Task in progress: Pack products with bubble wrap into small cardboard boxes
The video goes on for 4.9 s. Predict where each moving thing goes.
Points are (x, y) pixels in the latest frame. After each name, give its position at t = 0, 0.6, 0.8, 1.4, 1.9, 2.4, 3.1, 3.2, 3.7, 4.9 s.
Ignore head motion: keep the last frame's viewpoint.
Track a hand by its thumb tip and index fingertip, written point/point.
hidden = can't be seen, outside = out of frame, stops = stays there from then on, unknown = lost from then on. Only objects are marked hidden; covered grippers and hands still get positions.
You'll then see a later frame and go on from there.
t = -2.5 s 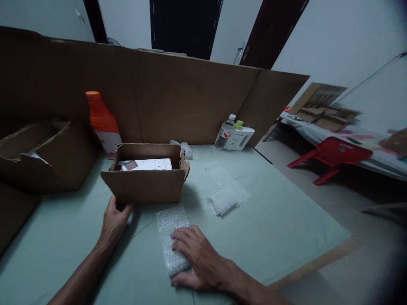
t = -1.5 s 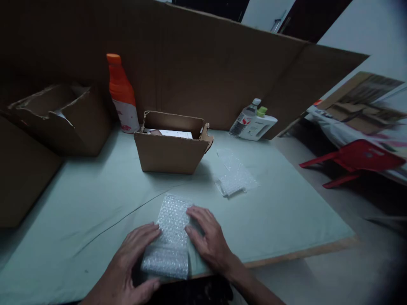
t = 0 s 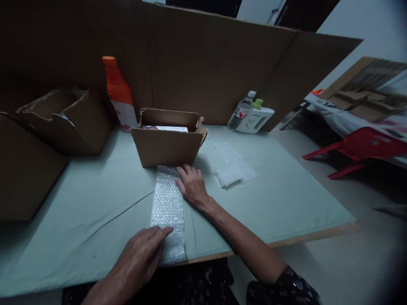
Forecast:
small cardboard box with white product: (169, 141) (169, 141) (169, 141) (169, 141) (169, 141) (169, 141) (169, 141) (169, 141) (169, 141) (160, 143)
bubble wrap strip: (169, 213) (168, 207) (167, 206) (165, 216) (163, 221) (156, 230) (201, 123) (199, 128) hidden (44, 132)
left hand: (156, 244)/(174, 230) (156, 239)/(164, 222) (153, 234)/(161, 219) (155, 231)/(160, 217) (152, 228)/(155, 215) (148, 222)/(137, 207) (155, 184)/(155, 179) (157, 186)/(158, 182) (158, 187)/(162, 184) (139, 174)/(131, 162)
right hand: (177, 180)/(177, 171) (174, 236)/(170, 232) (178, 232)/(173, 225) (176, 240)/(173, 229) (171, 235)/(169, 223) (165, 232)/(162, 218) (206, 122)/(204, 114) (205, 120)/(204, 120) (193, 133)/(190, 134) (189, 149)/(190, 145)

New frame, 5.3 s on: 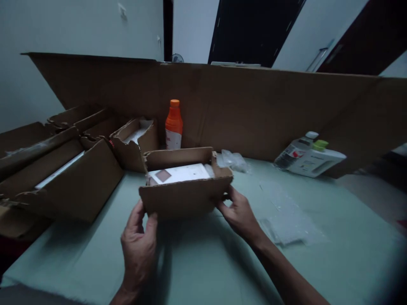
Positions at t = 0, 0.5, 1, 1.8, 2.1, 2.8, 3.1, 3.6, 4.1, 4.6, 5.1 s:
small cardboard box with white product: (184, 185) (151, 186) (115, 182) (117, 186) stops
bubble wrap strip: (209, 170) (209, 170) (209, 170) (209, 170) (209, 170) (209, 170) (209, 170) (209, 170) (209, 170) (209, 170) (120, 150)
folded bubble wrap piece: (284, 230) (284, 230) (284, 230) (284, 230) (284, 230) (216, 155) (194, 154) (194, 154) (194, 154) (194, 154) hidden
flat bubble wrap sheet: (286, 208) (286, 208) (286, 208) (286, 208) (286, 208) (286, 208) (262, 183) (229, 150) (218, 162) (218, 162) hidden
left hand: (161, 208)/(153, 195) (129, 226)/(116, 212) (99, 231)/(80, 223) unknown
right hand: (221, 196)/(219, 191) (176, 184)/(174, 172) (143, 191)/(143, 174) (131, 223)/(139, 211) (197, 250)/(194, 232) (236, 164)/(232, 151) (258, 184)/(259, 173) (234, 158)/(233, 155) (208, 182)/(207, 176) (202, 213)/(195, 208) (120, 144)/(121, 148)

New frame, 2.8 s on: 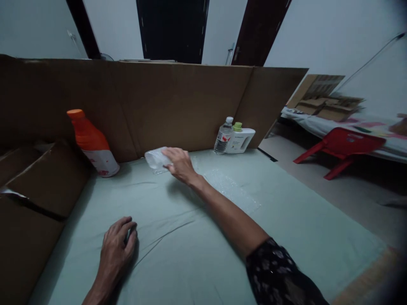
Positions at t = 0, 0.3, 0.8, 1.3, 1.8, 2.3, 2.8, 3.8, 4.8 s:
folded bubble wrap piece: (157, 158) (137, 163) (137, 163) (137, 163) (137, 163) hidden hidden hidden hidden
flat bubble wrap sheet: (234, 191) (206, 176) (161, 152) (155, 167) (155, 167) hidden hidden hidden hidden
small bubble wrap pad: (11, 172) (11, 172) (11, 172) (11, 172) (11, 172) (11, 172) (4, 167) outside hidden
left hand: (134, 230)/(136, 224) (133, 230)/(136, 225) (132, 228)/(138, 224) (130, 228)/(137, 223) (129, 250)/(134, 241) (111, 245)/(116, 239) (111, 243)/(115, 239) unknown
right hand: (170, 166)/(162, 153) (198, 176)/(197, 165) (169, 158)/(167, 155) (151, 194)/(149, 186) (138, 242)/(131, 238) outside outside (5, 143)/(12, 146) (113, 171)/(119, 170)

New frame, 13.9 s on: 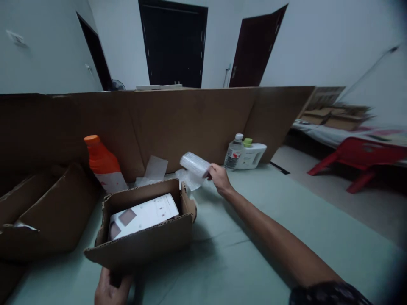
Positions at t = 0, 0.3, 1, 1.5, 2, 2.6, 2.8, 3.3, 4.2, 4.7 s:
long bubble wrap strip: (195, 167) (237, 227) outside outside outside outside outside outside outside outside
left hand: (128, 264)/(119, 254) (120, 284)/(89, 261) outside outside outside outside outside outside outside outside
right hand: (205, 164)/(204, 171) (252, 218)/(247, 224) outside/(179, 293) outside outside outside outside outside unknown

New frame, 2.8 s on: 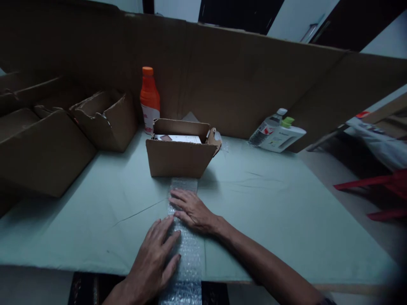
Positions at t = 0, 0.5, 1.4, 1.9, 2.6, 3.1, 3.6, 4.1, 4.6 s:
long bubble wrap strip: (183, 246) (181, 254) (173, 256) (181, 230) (182, 219) (181, 218) (178, 224) (177, 219) (182, 230)
left hand: (173, 251)/(181, 233) (171, 219)/(174, 202) (175, 205)/(181, 201) (167, 246)/(170, 230) (170, 249)/(178, 240) (166, 247)/(177, 237) (164, 247)/(173, 233) (164, 230)/(159, 210) (171, 225)/(167, 205)
right hand: (173, 215)/(167, 201) (174, 208)/(170, 192) outside (192, 238)/(193, 241) (189, 251)/(185, 244) (187, 246)/(184, 238) (185, 244)/(181, 233) (186, 233)/(182, 222) (193, 235)/(189, 228)

